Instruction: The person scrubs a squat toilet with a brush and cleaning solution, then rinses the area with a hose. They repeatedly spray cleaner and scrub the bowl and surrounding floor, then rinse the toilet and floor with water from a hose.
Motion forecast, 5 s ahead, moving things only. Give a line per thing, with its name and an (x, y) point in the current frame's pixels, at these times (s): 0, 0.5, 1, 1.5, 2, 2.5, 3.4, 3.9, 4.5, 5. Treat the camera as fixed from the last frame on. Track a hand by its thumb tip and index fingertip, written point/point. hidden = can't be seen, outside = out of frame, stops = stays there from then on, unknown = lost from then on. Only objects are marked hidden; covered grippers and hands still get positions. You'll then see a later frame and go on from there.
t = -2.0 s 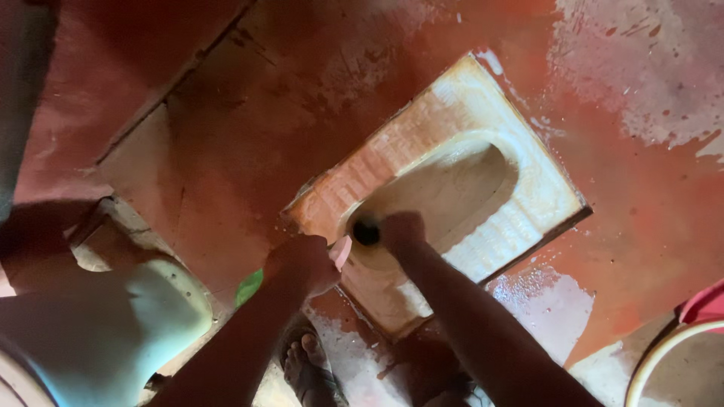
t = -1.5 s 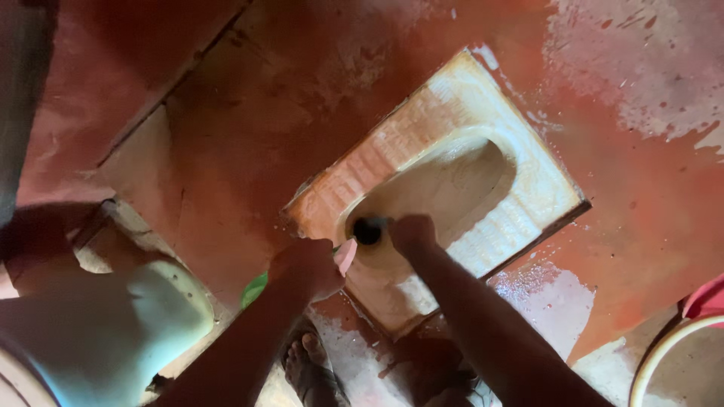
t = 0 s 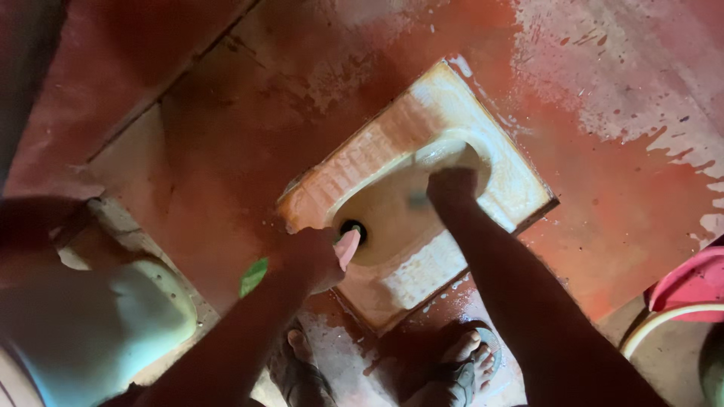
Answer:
green spray bottle with pink trigger head: (294, 263) (310, 265) (306, 256) (300, 266) (312, 249) (308, 240) (299, 231) (303, 225) stops
teal scrub brush: (421, 199) (438, 169) (455, 184) (448, 201) (439, 212) (373, 256) (352, 248) (370, 213) (367, 206) (359, 242)
left hand: (344, 250)/(328, 249) (363, 250)/(344, 246) (366, 236)/(341, 246) (351, 249)/(336, 246) (358, 242)/(347, 223) (357, 234)/(339, 213) (343, 196)/(325, 200) (344, 193)/(327, 193) (338, 195)/(324, 193) (335, 201)/(324, 195)
right hand: (437, 179)/(439, 184) (463, 170)/(468, 177) (467, 164)/(470, 171) (448, 188)/(454, 195) (446, 210)/(455, 212) (365, 259)/(380, 263) (347, 251)/(351, 259) (364, 231)/(359, 231) (356, 228)/(351, 227) (374, 256)/(372, 260)

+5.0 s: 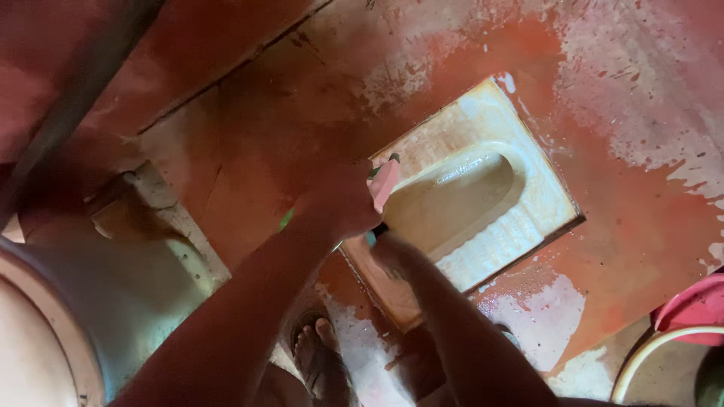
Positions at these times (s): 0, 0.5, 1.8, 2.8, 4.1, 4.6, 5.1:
teal scrub brush: (371, 239) (417, 264) hidden (410, 182) (422, 172) (430, 167) (448, 158)
right hand: (385, 255)/(382, 258) (445, 257)/(445, 261) (367, 228)/(365, 232) (394, 197)/(391, 203) (402, 187)/(402, 194) (417, 175)/(415, 182) (472, 164)/(470, 161)

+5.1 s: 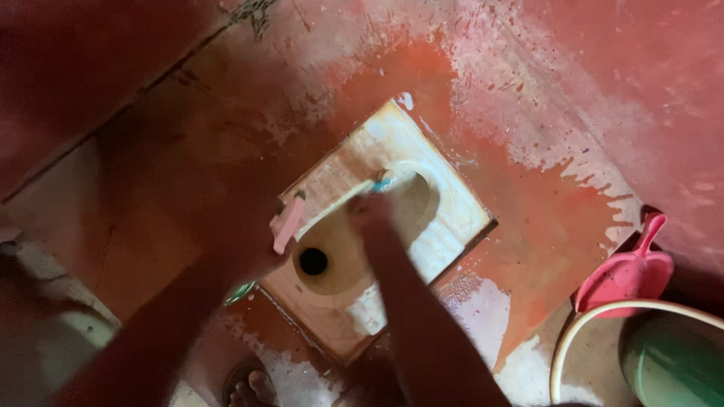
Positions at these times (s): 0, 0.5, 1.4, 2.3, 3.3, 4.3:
green spray bottle with pink trigger head: (255, 252) (269, 253) (276, 258) (272, 255) (253, 236) (252, 240)
teal scrub brush: (380, 187) (375, 189) (401, 139) (405, 127) (352, 187) (296, 267)
left hand: (292, 234)/(283, 209) (305, 237)/(296, 208) (315, 244)/(310, 209) (315, 234)/(303, 221) (288, 209)/(276, 194) (284, 213)/(276, 195)
right hand: (402, 188)/(399, 186) (361, 207)/(362, 201) (415, 167)/(413, 148) (417, 144)/(418, 133) (375, 225)/(367, 198) (316, 287)/(300, 260)

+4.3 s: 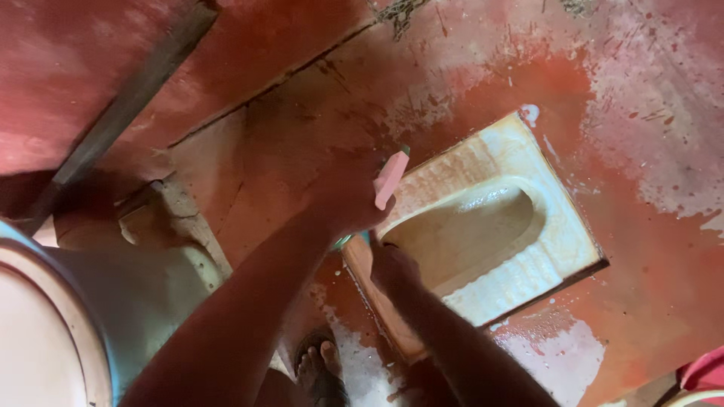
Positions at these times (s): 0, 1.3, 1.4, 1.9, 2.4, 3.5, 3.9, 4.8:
green spray bottle with pink trigger head: (354, 205) (354, 203) (359, 204) (361, 211) (359, 207) (345, 216) (347, 220) (352, 231)
teal scrub brush: (369, 237) (366, 258) (385, 284) (405, 302) (394, 271) (439, 167) (488, 152) (509, 143)
left hand: (394, 188)/(388, 167) (391, 183)/(390, 161) (392, 183)/(391, 160) (399, 183)/(401, 158) (402, 191)/(399, 176) (392, 227)/(387, 206) (396, 219)/(379, 206) (399, 215)/(384, 208)
right hand: (383, 263)/(374, 231) (416, 273)/(393, 259) (435, 288)/(402, 277) (444, 287)/(410, 281) (438, 265)/(410, 257) (472, 196)/(466, 175) (506, 183)/(507, 158) (511, 184)/(514, 166)

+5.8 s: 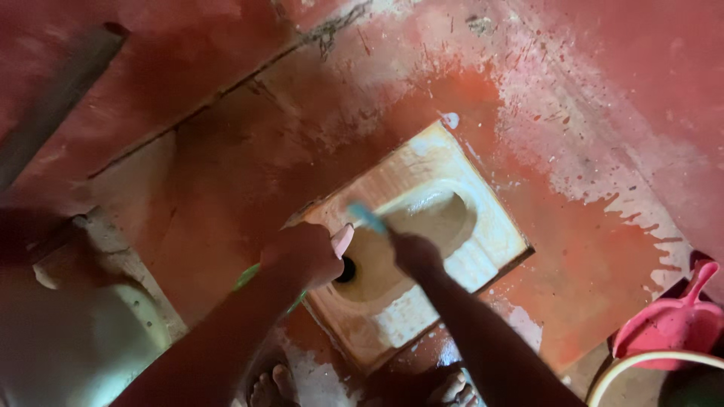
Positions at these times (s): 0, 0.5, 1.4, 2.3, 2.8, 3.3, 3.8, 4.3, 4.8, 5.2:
green spray bottle with pink trigger head: (291, 267) (297, 258) (322, 253) (331, 258) (332, 266) (325, 280) (322, 281) (329, 283) (314, 271) (296, 296)
teal scrub brush: (370, 219) (393, 182) (424, 167) (486, 194) (493, 220) (499, 276) (514, 278) (501, 283) (463, 310) (479, 296)
left hand: (336, 254)/(320, 255) (340, 236)/(330, 223) (360, 226)/(342, 241) (377, 245)/(362, 240) (396, 256)/(366, 266) (386, 266)/(356, 278) (381, 273)/(362, 273) (391, 273)/(365, 278) (380, 293)/(352, 286) (336, 323)/(337, 307)
right hand: (406, 240)/(398, 222) (417, 213)/(411, 191) (440, 192)/(443, 179) (514, 215)/(507, 199) (526, 248)/(521, 226) (534, 310)/(533, 276) (533, 314)/(523, 288) (535, 323)/(528, 308) (508, 329)/(502, 318) (517, 318)/(509, 303)

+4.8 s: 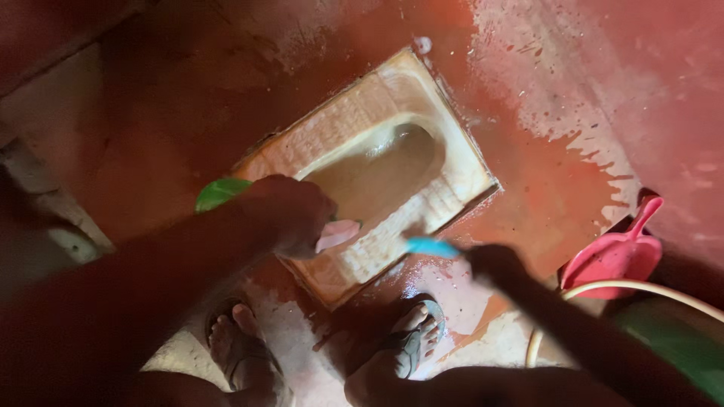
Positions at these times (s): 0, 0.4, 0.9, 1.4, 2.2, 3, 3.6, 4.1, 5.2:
green spray bottle with pink trigger head: (269, 215) (253, 242) (249, 254) (221, 268) (247, 250) (232, 247) (222, 245) (214, 232) (219, 231)
teal scrub brush: (433, 248) (450, 234) (419, 245) (415, 254) (356, 271) (347, 260) (333, 252) (320, 239) (343, 243)
left hand: (345, 238)/(315, 230) (299, 269)/(301, 251) (297, 278)/(291, 265) (290, 285)/(275, 274) (294, 270)/(292, 253) unknown
right hand: (476, 265)/(470, 254) (485, 255)/(479, 240) (455, 280)/(444, 263) (445, 254)/(440, 251) (382, 261)/(385, 258) (372, 256)/(379, 250) (358, 245)/(364, 242) (349, 239)/(356, 238) (366, 225)/(370, 225)

